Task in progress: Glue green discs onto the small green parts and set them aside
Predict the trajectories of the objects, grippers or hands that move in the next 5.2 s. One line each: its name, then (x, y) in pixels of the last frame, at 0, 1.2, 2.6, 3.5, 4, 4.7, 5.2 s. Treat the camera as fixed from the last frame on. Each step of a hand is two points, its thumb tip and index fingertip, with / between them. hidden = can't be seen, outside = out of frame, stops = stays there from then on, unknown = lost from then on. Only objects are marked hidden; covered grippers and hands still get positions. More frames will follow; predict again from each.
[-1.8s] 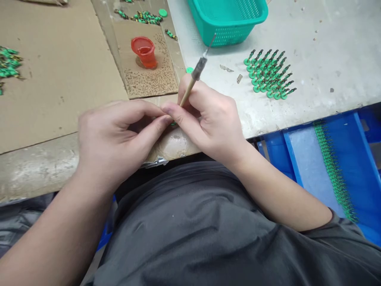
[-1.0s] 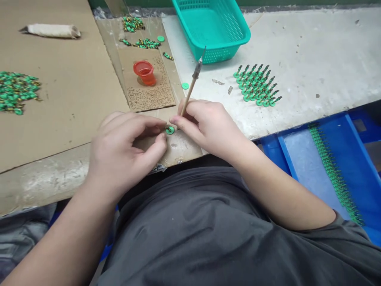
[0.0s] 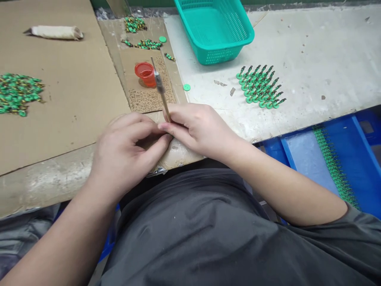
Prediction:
wooden glue applicator stick with metal tip: (162, 94) (228, 109) (227, 111) (226, 110) (224, 110) (283, 158) (373, 143)
small green and gold figure part: hidden (159, 156) (154, 153) (158, 134) (160, 133) (252, 100) hidden
green plastic disc: hidden (168, 157) (159, 164) (165, 136) (165, 135) (253, 106) hidden
left hand: (167, 132)/(166, 139) (143, 148)/(162, 150) (148, 138)/(150, 151) (149, 131)/(158, 128) (163, 133)/(165, 133) (256, 98)/(241, 106) (207, 53)/(200, 67)
right hand: (153, 125)/(160, 130) (198, 119)/(206, 134) (199, 122)/(204, 137) (198, 120)/(209, 137) (198, 119)/(207, 137) (265, 160)/(257, 174) (340, 144)/(319, 142)

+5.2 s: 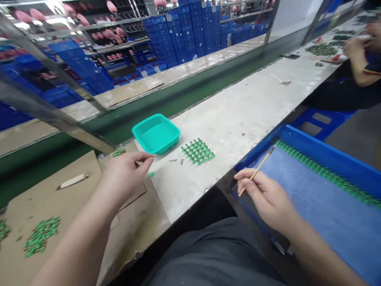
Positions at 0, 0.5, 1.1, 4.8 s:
wooden glue applicator stick with metal tip: (257, 170) (244, 156) (196, 168) (129, 214)
left hand: (154, 159)/(157, 163) (146, 176)/(150, 176) (145, 203)/(146, 211) unknown
right hand: (241, 179)/(233, 181) (245, 153)/(232, 147) (192, 155)/(187, 172) (118, 224)/(129, 229)

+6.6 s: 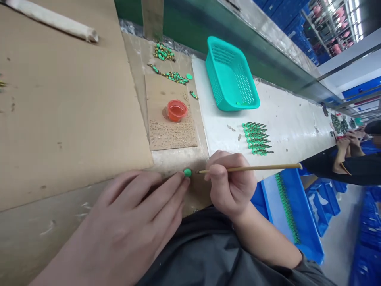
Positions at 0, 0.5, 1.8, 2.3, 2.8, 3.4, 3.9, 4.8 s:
wooden glue applicator stick with metal tip: (245, 168) (238, 172) (208, 70) (206, 72) (240, 159) (230, 161) (232, 176) (223, 197)
left hand: (176, 208)/(189, 185) (179, 203)/(191, 185) (181, 200)/(190, 183) stops
right hand: (209, 171)/(212, 181) (198, 174)/(205, 185) (178, 62)/(193, 98) (178, 64)/(193, 99) (209, 163)/(210, 176) (198, 164)/(205, 179) (206, 169)/(197, 171) (198, 203)/(193, 195)

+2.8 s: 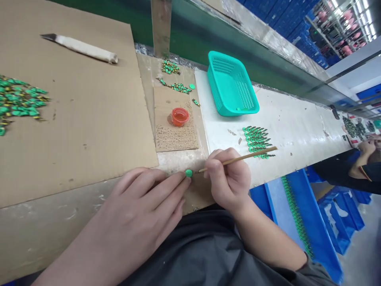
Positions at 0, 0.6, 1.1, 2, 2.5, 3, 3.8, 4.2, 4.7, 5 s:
wooden glue applicator stick with metal tip: (235, 160) (226, 161) (229, 176) (220, 196) (218, 202) (214, 212) (227, 216) (233, 202) (226, 179) (191, 163)
small green and gold figure part: hidden hidden hidden hidden hidden hidden (117, 255) (177, 236) (183, 180) (171, 181)
right hand: (206, 163)/(208, 175) (196, 163)/(203, 178) (204, 169)/(196, 170) (197, 200)/(192, 193) unknown

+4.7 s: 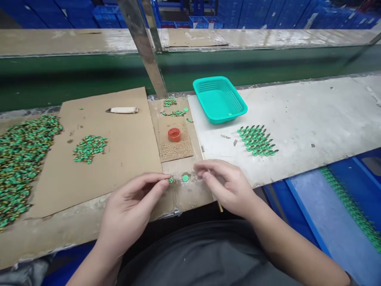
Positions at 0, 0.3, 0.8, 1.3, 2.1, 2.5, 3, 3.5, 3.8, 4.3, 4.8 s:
wooden glue applicator stick with metal tip: (211, 178) (189, 169) (194, 166) (206, 159) (209, 161) (203, 162) (202, 168) (192, 165) (206, 151) (204, 154) (206, 159)
small green and gold figure part: (171, 180) (160, 181) (159, 182) (182, 176) (188, 176) hidden hidden hidden (185, 177) stops
left hand: (172, 181)/(168, 180) (161, 180)/(156, 182) (158, 179)/(156, 182) (180, 174)/(179, 176) (187, 180)/(189, 179) (186, 177)/(187, 179) (185, 178)/(188, 180) (181, 178)/(184, 180) (183, 181)/(186, 177) (183, 179)/(184, 179) (184, 178)/(189, 178)
right hand: (204, 175)/(191, 170) (184, 181)/(182, 181) (187, 178)/(185, 179) (201, 169)/(199, 169) (196, 173)/(199, 181) (189, 173)/(192, 183) (187, 178)/(191, 184) (186, 174)/(191, 184) (195, 168)/(199, 175) (189, 173)/(191, 180) (190, 175)/(189, 182)

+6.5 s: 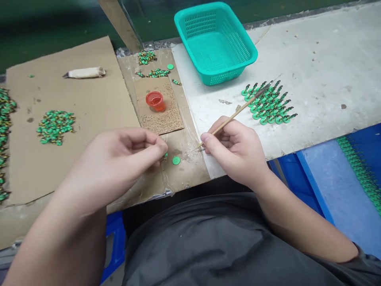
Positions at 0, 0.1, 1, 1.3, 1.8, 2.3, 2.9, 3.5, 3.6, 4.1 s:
wooden glue applicator stick with metal tip: (235, 114) (235, 116) (236, 113) (236, 113) (190, 117) (183, 119) (173, 164) (214, 123) (205, 131) (200, 139)
small green and gold figure part: (166, 156) (165, 162) (173, 160) (175, 164) (177, 159) (175, 160) (176, 161) (176, 161) (175, 162) hidden
left hand: (169, 149)/(166, 157) (166, 152)/(163, 158) (170, 157)/(168, 161) (172, 161)/(169, 164) (173, 160)/(171, 160) (171, 159)/(168, 156) (170, 162)/(169, 157) (174, 162)/(175, 160) stops
right hand: (199, 136)/(208, 144) (200, 139)/(208, 147) (198, 141)/(211, 152) (197, 142)/(209, 153) (172, 152)/(179, 160) (167, 156)/(181, 163) (175, 164)/(170, 175) (180, 157)/(186, 168) (176, 159)/(180, 169) (167, 167)/(173, 171)

